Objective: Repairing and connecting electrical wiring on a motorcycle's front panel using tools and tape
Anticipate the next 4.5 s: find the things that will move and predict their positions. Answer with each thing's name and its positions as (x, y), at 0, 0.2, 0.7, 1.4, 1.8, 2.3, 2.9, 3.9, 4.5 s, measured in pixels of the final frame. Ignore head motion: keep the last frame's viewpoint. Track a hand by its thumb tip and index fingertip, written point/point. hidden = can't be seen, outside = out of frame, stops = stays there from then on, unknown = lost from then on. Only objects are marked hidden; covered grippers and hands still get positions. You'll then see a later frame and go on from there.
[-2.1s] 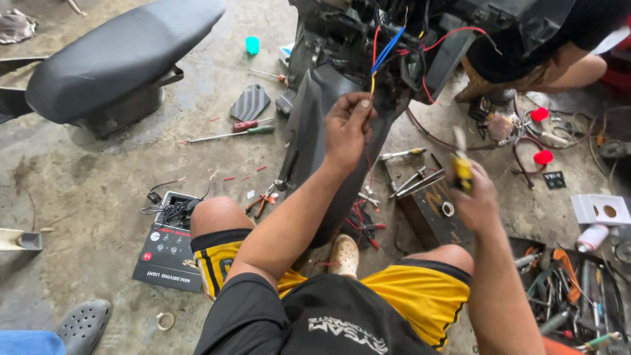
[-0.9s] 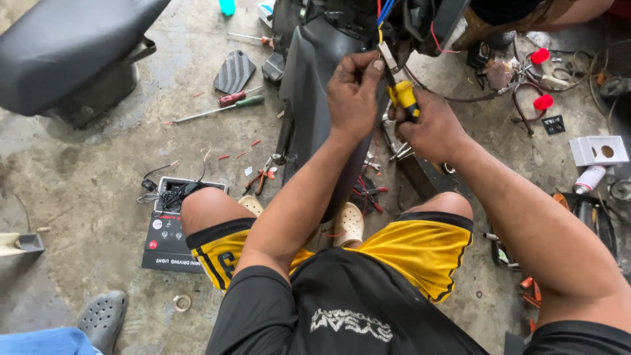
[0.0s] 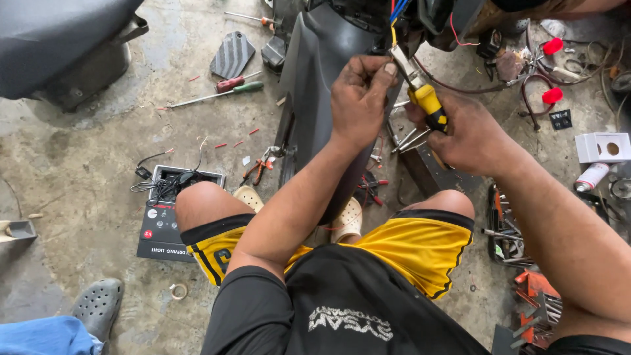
yellow-handled pliers: (422, 91) (422, 91) (425, 97) (459, 164) (467, 198) (476, 176) stops
roll of black electrical tape: (455, 163) (455, 163) (455, 163) (455, 163) (455, 163) (457, 168) (458, 175) (617, 111) (427, 10)
red, blue and yellow wire bundle: (393, 32) (396, 32) (396, 34) (387, 31) (364, 27) (316, 37) (379, 40) (392, 28) (395, 35)
left hand: (389, 68)/(389, 67) (389, 69)/(390, 67) (390, 72)/(391, 71) (380, 57)/(389, 53) (363, 52)/(362, 54) (293, 94)/(317, 93) (383, 80)/(387, 68) (388, 37)/(390, 46) (384, 63)/(382, 70)
right hand: (436, 136)/(416, 119) (430, 126)/(425, 123) (437, 134)/(432, 122) (481, 192)/(463, 182) (460, 206)/(469, 206) (448, 172)/(452, 147) (449, 180)/(455, 172) (601, 135)/(587, 135) (442, 33)/(442, 54)

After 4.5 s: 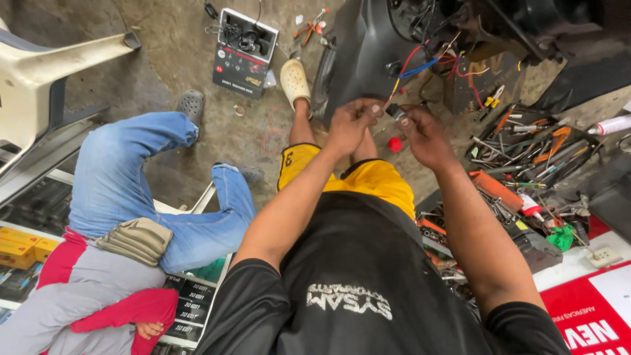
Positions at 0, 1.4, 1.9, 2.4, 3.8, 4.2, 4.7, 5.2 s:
roll of black electrical tape: (396, 112) (387, 111) (390, 131) (382, 110) (386, 119) (379, 111) (376, 115) (369, 117)
red, blue and yellow wire bundle: (397, 83) (394, 98) (393, 103) (395, 99) (392, 102) (384, 105) (395, 103) (388, 111)
left hand: (376, 108)/(379, 103) (378, 121)/(378, 123) (374, 123)/(375, 121) (378, 124)/(379, 122) (376, 125)/(380, 124) (376, 125)/(382, 132) (380, 129)/(382, 128) (381, 126)/(386, 129)
right hand: (406, 116)/(403, 123) (394, 122)/(394, 112) (391, 137)/(396, 131) (385, 138)/(391, 115) (387, 143)/(398, 117) (390, 125)/(386, 112) (375, 133)/(380, 115) (387, 118)/(380, 115)

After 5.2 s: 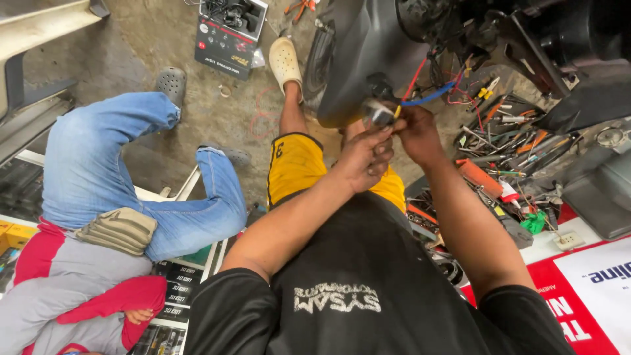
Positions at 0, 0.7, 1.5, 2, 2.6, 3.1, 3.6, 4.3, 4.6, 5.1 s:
roll of black electrical tape: (379, 113) (377, 116) (381, 110) (403, 131) (381, 111) (411, 135) (388, 113) (379, 125) (387, 124) (400, 128)
red, blue and yellow wire bundle: (399, 107) (396, 104) (397, 106) (407, 111) (402, 105) (412, 109) (407, 104) (404, 107) (407, 101) (401, 105)
left hand: (393, 126)/(397, 128) (393, 126)/(397, 131) (393, 130)/(393, 134) (388, 123)/(390, 129) (390, 128)/(390, 126) (390, 127)/(393, 127) (392, 128)/(391, 122) (393, 135)/(394, 140) (385, 132)/(384, 131) (388, 134)/(390, 141)
right hand: (396, 114)/(389, 110) (392, 118)/(384, 117) (394, 120)/(388, 114) (402, 142)/(409, 131) (404, 120)/(408, 113) (420, 138)/(404, 150) (410, 130)/(414, 119) (400, 114)/(394, 107) (398, 147)/(408, 137) (418, 124)/(403, 131)

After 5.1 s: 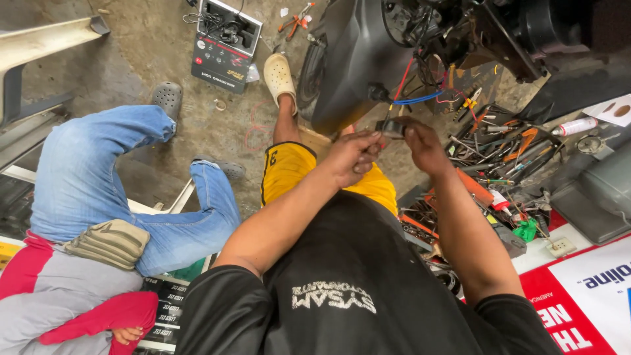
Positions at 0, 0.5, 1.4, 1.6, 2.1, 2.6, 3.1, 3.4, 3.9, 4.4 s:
roll of black electrical tape: (391, 128) (378, 131) (382, 105) (384, 112) (397, 116) (399, 120) (378, 104) (390, 115) (378, 115) (404, 119)
left hand: (380, 133)/(383, 140) (377, 137)/(380, 114) (383, 131)/(388, 123) (375, 130)/(378, 127) (378, 124)/(385, 106) (384, 124)/(385, 122) (388, 121)/(383, 129) (379, 122)/(383, 119) (388, 122)/(384, 131) (385, 121)/(386, 123)
right hand: (408, 123)/(394, 131) (383, 153)/(384, 133) (401, 135)/(406, 106) (380, 128)/(383, 124) (391, 127)/(397, 134) (405, 128)/(411, 124) (385, 116)/(384, 105) (397, 139)/(409, 107) (383, 112)/(380, 113) (409, 124)/(409, 123)

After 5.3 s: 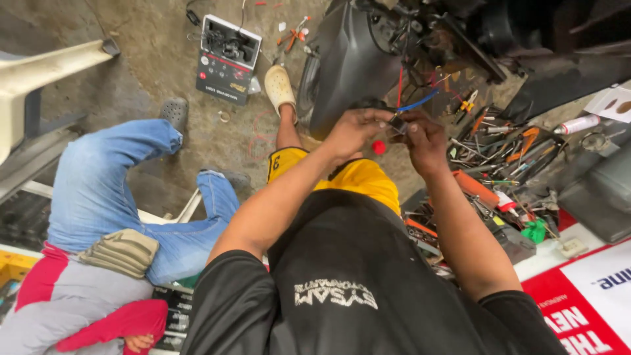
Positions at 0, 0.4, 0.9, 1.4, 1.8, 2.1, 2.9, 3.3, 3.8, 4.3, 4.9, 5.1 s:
roll of black electrical tape: (397, 124) (403, 117) (421, 169) (437, 217) (426, 209) (423, 167) (447, 86) stops
red, blue and yellow wire bundle: (398, 111) (407, 111) (417, 118) (414, 118) (409, 113) (400, 117) (371, 103) (376, 106) stops
black sleeved cable: hidden hidden hidden hidden hidden hidden hidden (390, 33) (390, 33) (390, 33) (406, 24) (407, 17)
left hand: (385, 126)/(392, 116) (399, 114)/(393, 118) (411, 116)/(396, 121) (404, 120)/(397, 117) (403, 116)/(393, 120) (392, 120)/(381, 124) (354, 155)/(372, 148) (363, 155)/(376, 141) (355, 156)/(360, 148) (356, 52)/(361, 39) (394, 49)/(383, 45) (382, 48)/(381, 46)
right hand: (409, 125)/(404, 131) (398, 116)/(397, 119) (404, 127)/(405, 126) (430, 216)/(428, 210) (422, 210)/(420, 203) (419, 171)/(430, 157) (434, 100)/(460, 108) (440, 104)/(454, 103) (403, 101)/(401, 95) (375, 101)/(393, 89) (387, 107)/(403, 89) (392, 116)/(405, 100)

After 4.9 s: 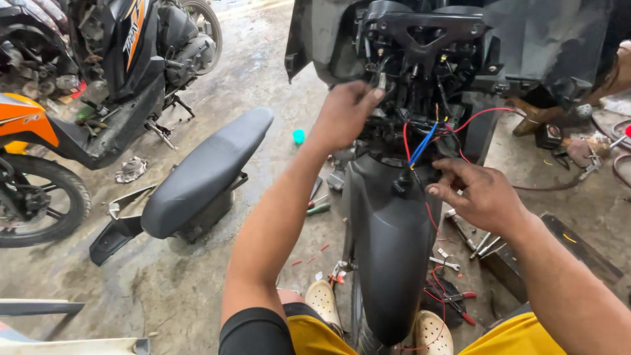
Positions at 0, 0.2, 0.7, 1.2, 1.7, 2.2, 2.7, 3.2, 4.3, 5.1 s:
black sleeved cable: (385, 97) (388, 109) (384, 120) (380, 101) (379, 94) (379, 93) (360, 99) (362, 105) (370, 112) (353, 101)
left hand: (380, 96)/(371, 106) (377, 124)/(377, 129) (382, 138)/(380, 136) (384, 98)/(380, 93) (378, 94)/(383, 88) (373, 97)/(384, 87) (363, 112)/(358, 79) (368, 103)/(369, 93) (368, 115)/(374, 103) (399, 186)/(399, 161)
right hand: (432, 193)/(435, 167) (448, 203)/(448, 179) (506, 257)/(503, 243) (531, 262)/(528, 243) (516, 266)/(511, 253) unknown

